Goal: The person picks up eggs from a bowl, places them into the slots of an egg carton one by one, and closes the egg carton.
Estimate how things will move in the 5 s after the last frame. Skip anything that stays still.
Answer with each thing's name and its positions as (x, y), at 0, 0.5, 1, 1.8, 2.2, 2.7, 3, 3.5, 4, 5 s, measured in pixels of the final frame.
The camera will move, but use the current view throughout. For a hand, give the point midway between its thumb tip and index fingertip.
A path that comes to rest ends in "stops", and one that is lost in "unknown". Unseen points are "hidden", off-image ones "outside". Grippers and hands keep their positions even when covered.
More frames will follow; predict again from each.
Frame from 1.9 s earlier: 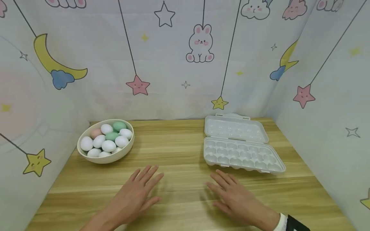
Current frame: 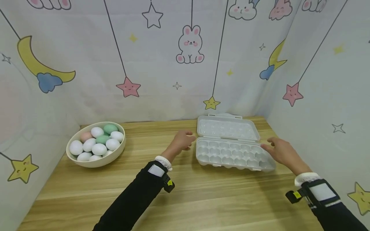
clear plastic egg carton: (231, 144) (231, 144) (231, 146) (229, 148) (223, 150) (215, 153) (208, 156) (196, 159) (188, 162) (181, 163)
left hand: (191, 135) (193, 139) (195, 144) (192, 150) (187, 156) (177, 162) (169, 164) (158, 170) (149, 174) (141, 176)
right hand: (260, 143) (263, 148) (263, 153) (261, 158) (256, 159) (248, 161) (241, 163) (231, 164) (223, 166) (217, 169)

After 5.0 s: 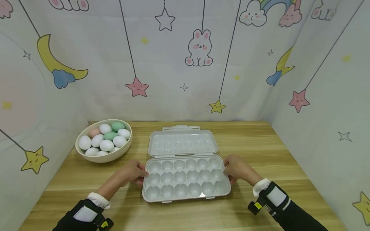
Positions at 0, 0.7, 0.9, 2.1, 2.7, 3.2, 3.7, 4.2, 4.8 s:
left hand: (145, 174) (143, 173) (143, 172) (120, 128) (124, 126) (125, 128) unknown

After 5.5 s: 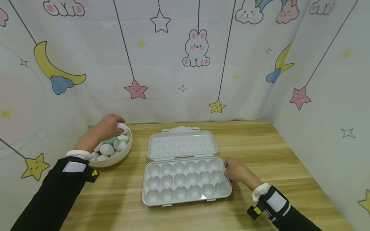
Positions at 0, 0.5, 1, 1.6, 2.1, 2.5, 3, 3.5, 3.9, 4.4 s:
white egg: (121, 128) (135, 133) (151, 150) (154, 168) stops
left hand: (123, 127) (136, 133) (151, 151) (153, 165) (154, 168) (155, 168) (156, 168) (152, 161) (143, 149) (125, 133)

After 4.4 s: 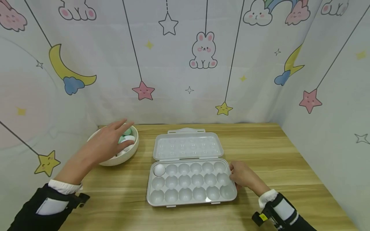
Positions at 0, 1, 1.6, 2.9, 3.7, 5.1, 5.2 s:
white egg: (126, 144) (126, 144) (128, 145) (130, 118) (142, 132) (157, 179) (158, 180)
left hand: (132, 133) (129, 138) (131, 143) (133, 117) (144, 130) (158, 177) (158, 178)

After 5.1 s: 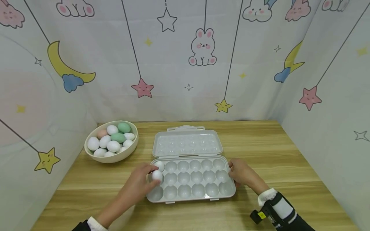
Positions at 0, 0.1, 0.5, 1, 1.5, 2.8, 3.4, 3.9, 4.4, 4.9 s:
left hand: (157, 174) (157, 174) (157, 176) (158, 176) (157, 177) (119, 128) (119, 137) (119, 146) stops

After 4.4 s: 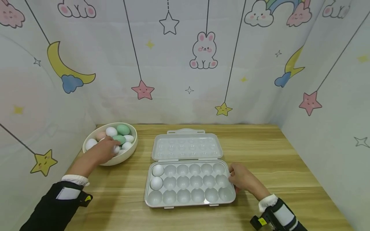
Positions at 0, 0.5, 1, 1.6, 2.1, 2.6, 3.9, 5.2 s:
white egg: (114, 149) (115, 147) (120, 128) (134, 130) (142, 156) (148, 180) (154, 197) (155, 198)
left hand: (116, 148) (116, 146) (123, 127) (135, 129) (144, 154) (150, 177) (155, 195) (156, 195)

